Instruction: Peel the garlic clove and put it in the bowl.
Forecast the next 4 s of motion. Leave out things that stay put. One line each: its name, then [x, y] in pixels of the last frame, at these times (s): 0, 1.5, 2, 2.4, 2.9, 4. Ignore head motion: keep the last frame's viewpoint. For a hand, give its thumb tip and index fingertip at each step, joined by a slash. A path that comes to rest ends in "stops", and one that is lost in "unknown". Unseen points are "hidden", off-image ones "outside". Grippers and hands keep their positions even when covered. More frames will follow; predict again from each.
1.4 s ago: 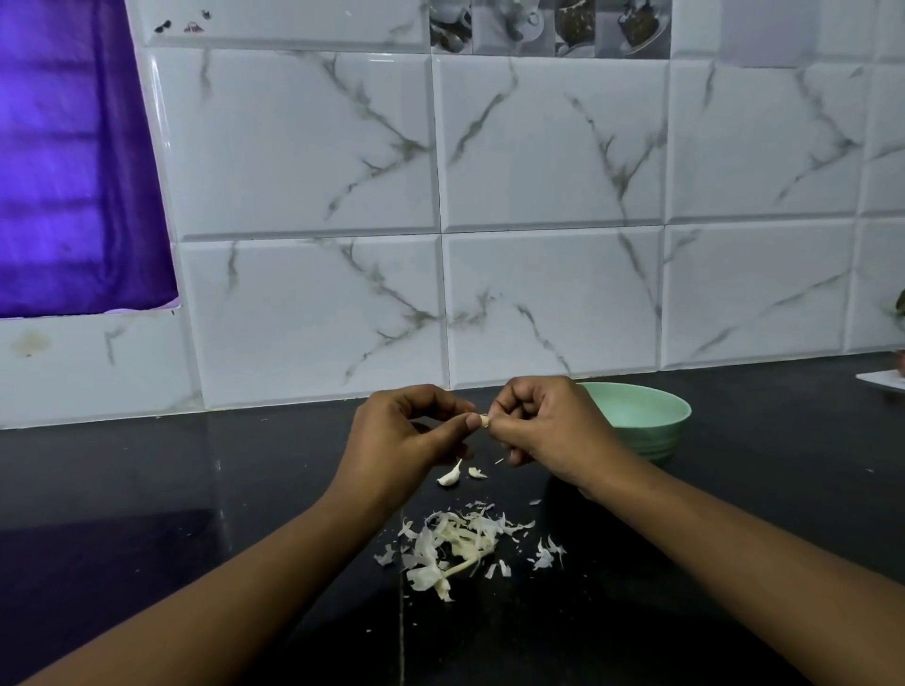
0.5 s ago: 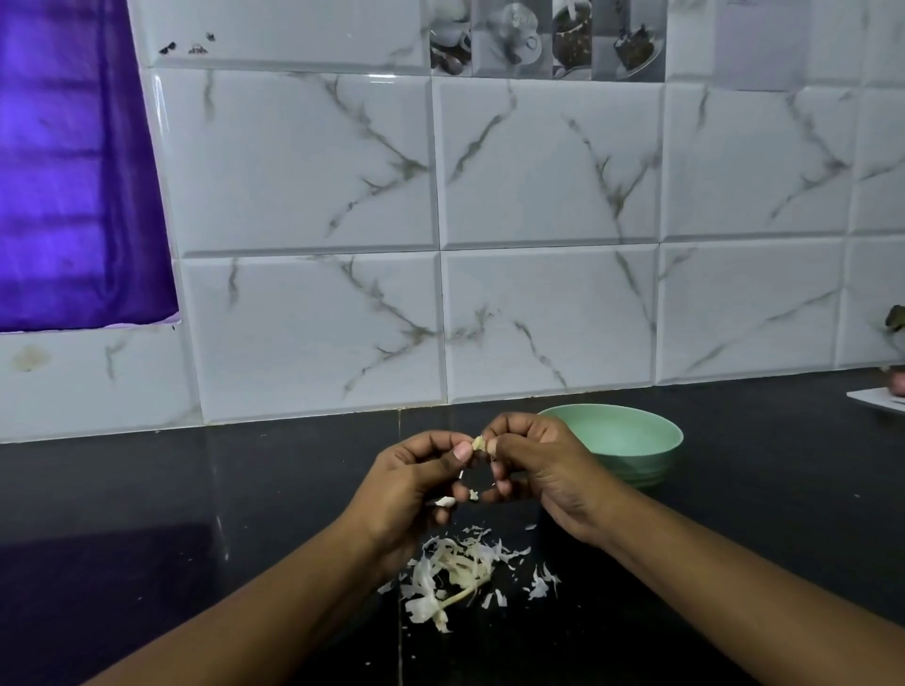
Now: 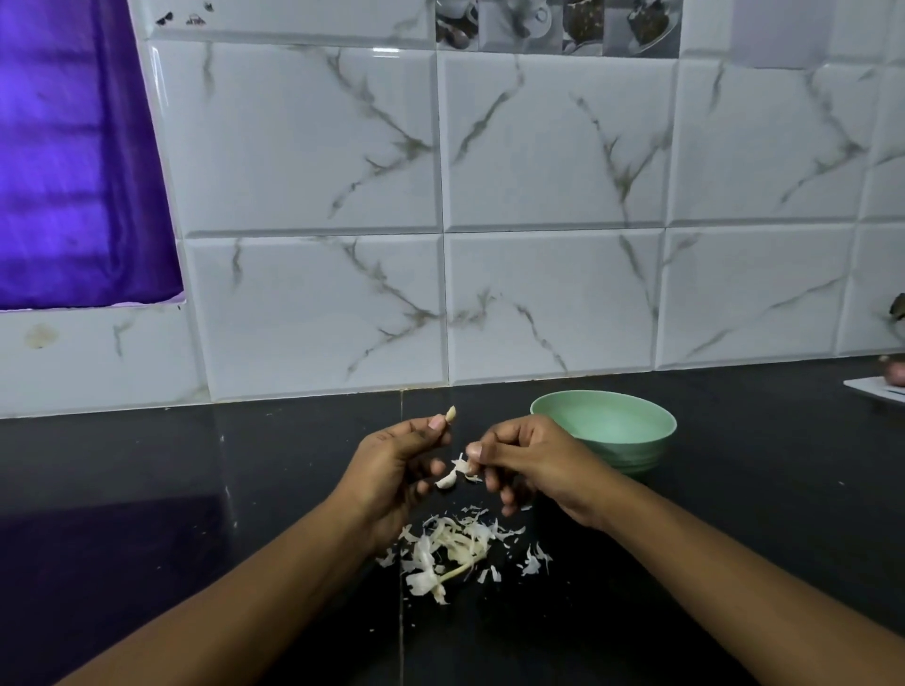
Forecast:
small garlic clove: [450, 414] [472, 426] stops
left hand: [446, 425]/[450, 429] [465, 423]/[465, 426] [464, 422]/[464, 424] [464, 418]/[462, 420] [472, 419]/[471, 423] [466, 433]/[468, 421]
right hand: [461, 451]/[469, 473] [471, 430]/[483, 424] [466, 432]/[476, 434] [476, 425]/[481, 408] [476, 425]/[479, 417] [477, 434]/[474, 432]

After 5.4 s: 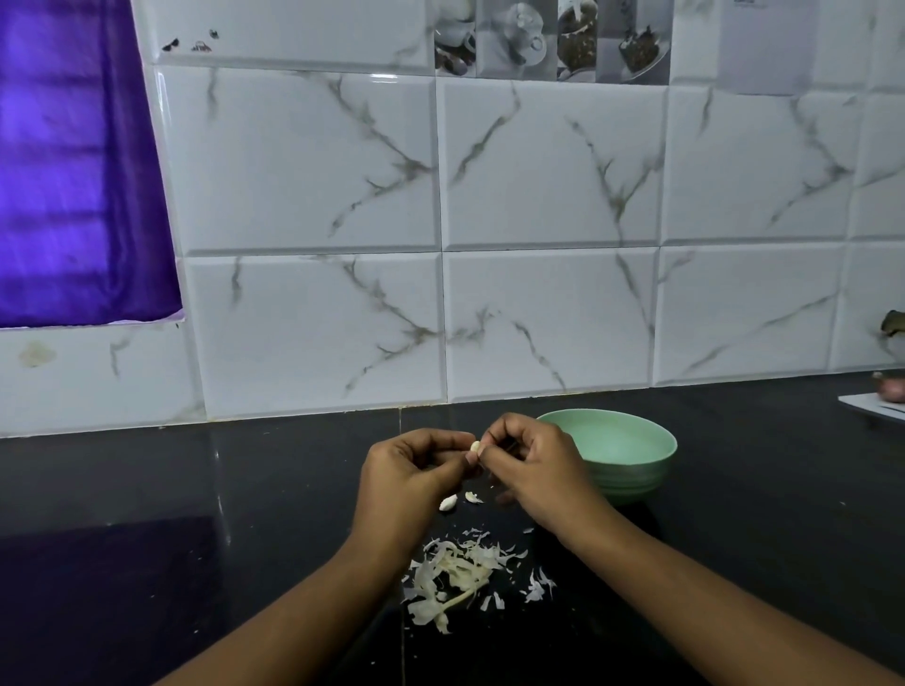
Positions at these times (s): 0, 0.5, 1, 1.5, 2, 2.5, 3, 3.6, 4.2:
small garlic clove: [475, 447] [479, 456] [445, 447] [453, 463] [470, 458] [441, 440] [459, 454] [472, 459] [477, 467]
left hand: [479, 456]/[478, 444] [480, 466]/[490, 452] [444, 453]/[459, 448] [453, 470]/[462, 463] [477, 471]/[477, 455] [445, 448]/[452, 442] [458, 461]/[464, 448] [471, 463]/[480, 461] [474, 472]/[481, 468]
right hand: [467, 447]/[476, 457] [484, 452]/[492, 470] [473, 472]/[469, 489] [481, 470]/[481, 470] [471, 461]/[477, 470] [478, 446]/[475, 463] [477, 471]/[483, 466] [470, 475]/[470, 454] [468, 477]/[483, 462]

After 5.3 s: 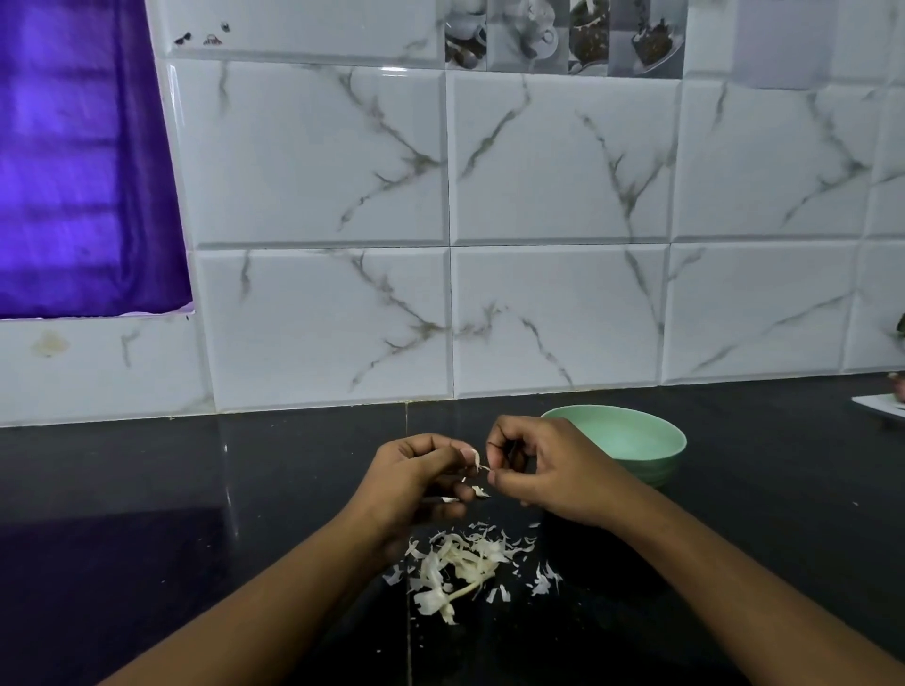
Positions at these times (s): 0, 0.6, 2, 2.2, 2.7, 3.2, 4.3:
small garlic clove: [474, 457] [483, 449] [474, 446] [477, 443] [482, 447] [486, 442] [465, 455]
left hand: [468, 458]/[475, 459] [483, 457]/[482, 454] [469, 451]/[481, 462] [475, 445]/[480, 457] [484, 463]/[491, 466] [484, 454]/[497, 462] [466, 466]/[475, 460]
right hand: [488, 477]/[494, 471] [481, 454]/[489, 455] [501, 447]/[497, 444] [490, 437]/[494, 440] [487, 445]/[491, 445] [490, 452]/[492, 455] [493, 477]/[468, 460]

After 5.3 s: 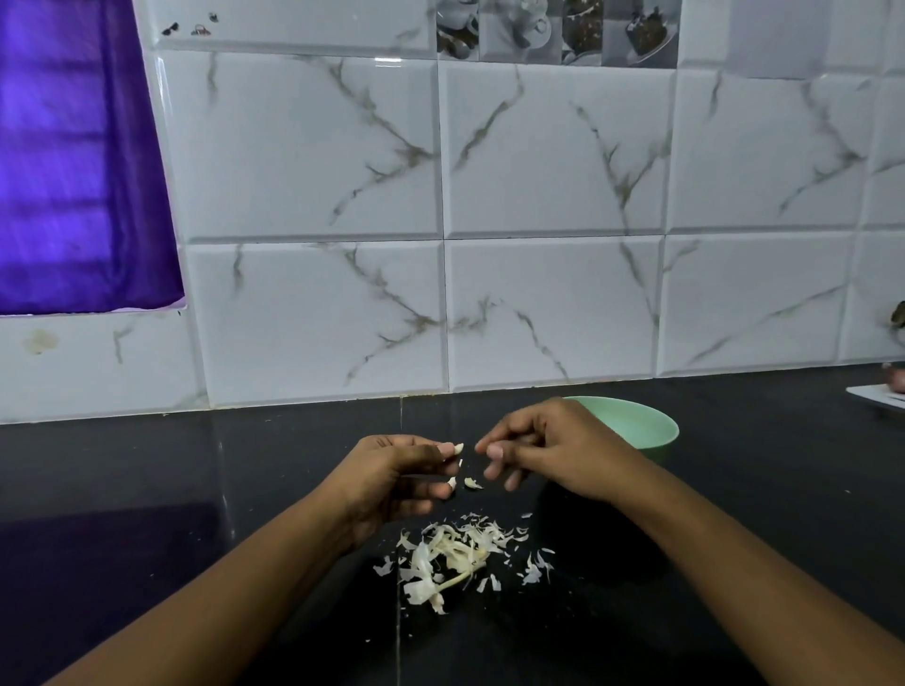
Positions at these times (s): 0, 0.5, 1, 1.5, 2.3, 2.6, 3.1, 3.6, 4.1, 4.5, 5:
small garlic clove: [458, 448] [468, 447] [472, 426] [473, 426] [465, 422] [470, 429] [472, 423] [461, 418] [460, 427] [462, 435] [467, 436]
left hand: [457, 452]/[459, 457] [468, 443]/[471, 460] [471, 435]/[471, 425] [472, 434]/[471, 422] [466, 436]/[458, 416] [469, 446]/[463, 427] [470, 437]/[467, 426] [456, 425]/[461, 425] [457, 421]/[457, 438] [458, 425]/[444, 442] [471, 447]/[456, 431]
right hand: [486, 446]/[472, 445] [467, 450]/[475, 451] [474, 424]/[470, 431] [474, 418]/[480, 441] [477, 437]/[481, 397] [471, 438]/[477, 394] [473, 441]/[479, 406] [483, 428]/[476, 435] [470, 450]/[467, 420] [461, 453]/[456, 421] [468, 457]/[465, 439]

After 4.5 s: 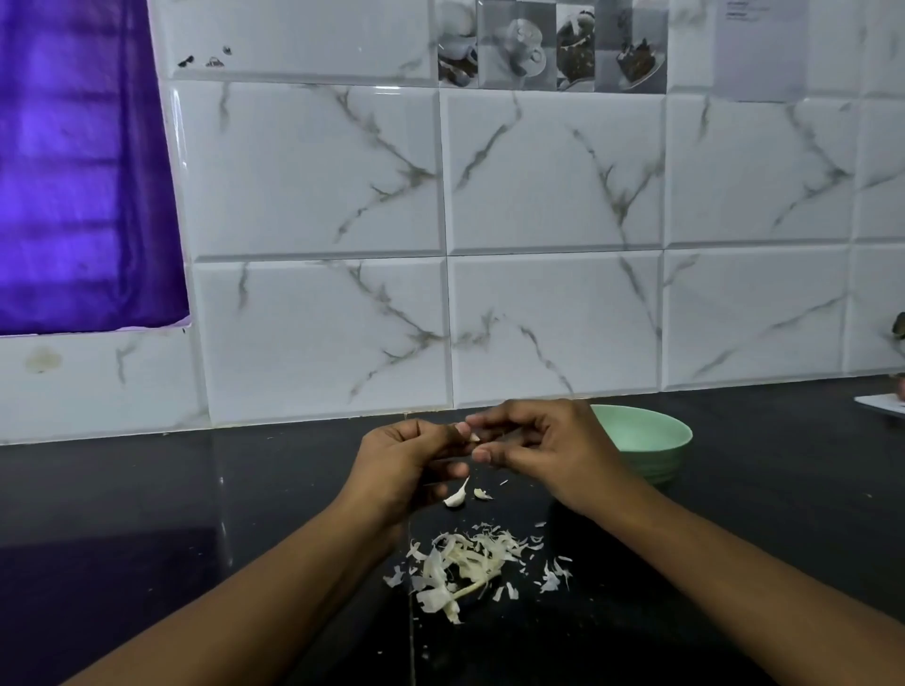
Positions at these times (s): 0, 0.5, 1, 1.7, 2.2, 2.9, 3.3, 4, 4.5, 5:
small garlic clove: [474, 437] [478, 438] [494, 428] [489, 431] [484, 445] [481, 430] [464, 408] [483, 413] [479, 409] [486, 419]
left hand: [469, 427]/[455, 444] [483, 449]/[467, 434] [487, 447]/[490, 423] [491, 445]/[496, 431] [490, 454]/[484, 446] [488, 444]/[490, 447] [467, 415]/[476, 424] [482, 423]/[491, 412] [482, 424]/[483, 410] [489, 435]/[486, 424]
right hand: [473, 455]/[467, 423] [479, 460]/[476, 442] [492, 413]/[508, 451] [489, 408]/[498, 453] [479, 439]/[495, 444] [477, 444]/[479, 383] [485, 423]/[465, 350] [491, 418]/[491, 376] [485, 425]/[500, 360] [484, 419]/[500, 369]

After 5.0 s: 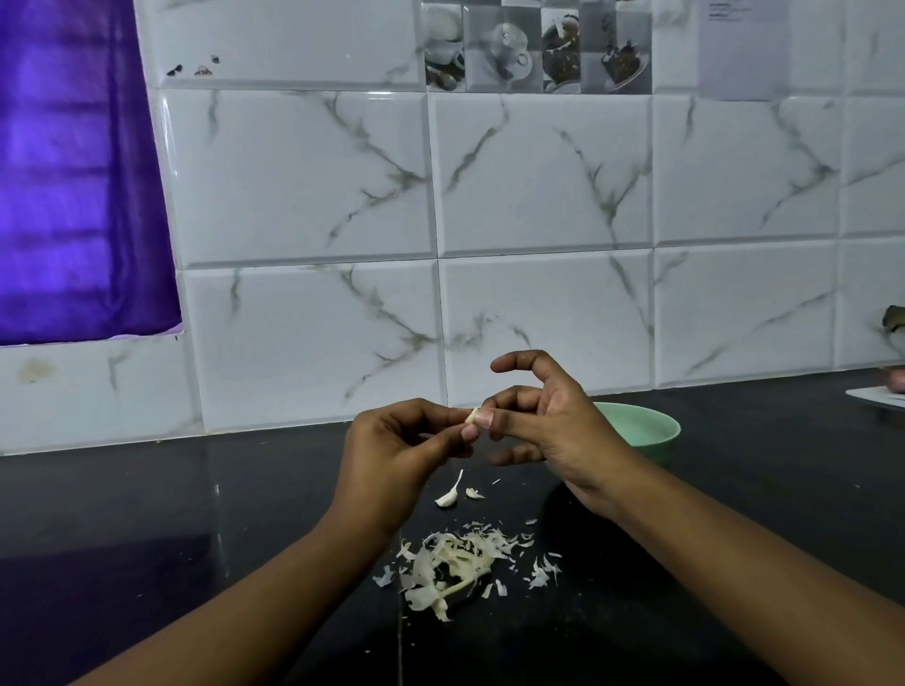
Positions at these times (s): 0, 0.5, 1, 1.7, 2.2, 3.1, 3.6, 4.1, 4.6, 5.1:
small garlic clove: [472, 416] [470, 423] [472, 419] [475, 434] [483, 423] [511, 418] [534, 395] [610, 470] hidden hidden
left hand: [475, 432]/[472, 421] [475, 431]/[475, 429] [468, 426]/[478, 416] [469, 438]/[479, 447] [496, 458]/[480, 466] [461, 433]/[435, 463] [528, 386]/[515, 389] [542, 450]/[542, 422] [530, 406]/[525, 425] [418, 470]/[421, 480]
right hand: [470, 416]/[486, 367] [487, 396]/[485, 364] [471, 429]/[473, 419] [473, 442]/[478, 432] [480, 423]/[490, 425] [508, 419]/[517, 417] [535, 394]/[540, 395] [605, 416]/[598, 411] [547, 379]/[539, 378] [479, 491]/[461, 482]

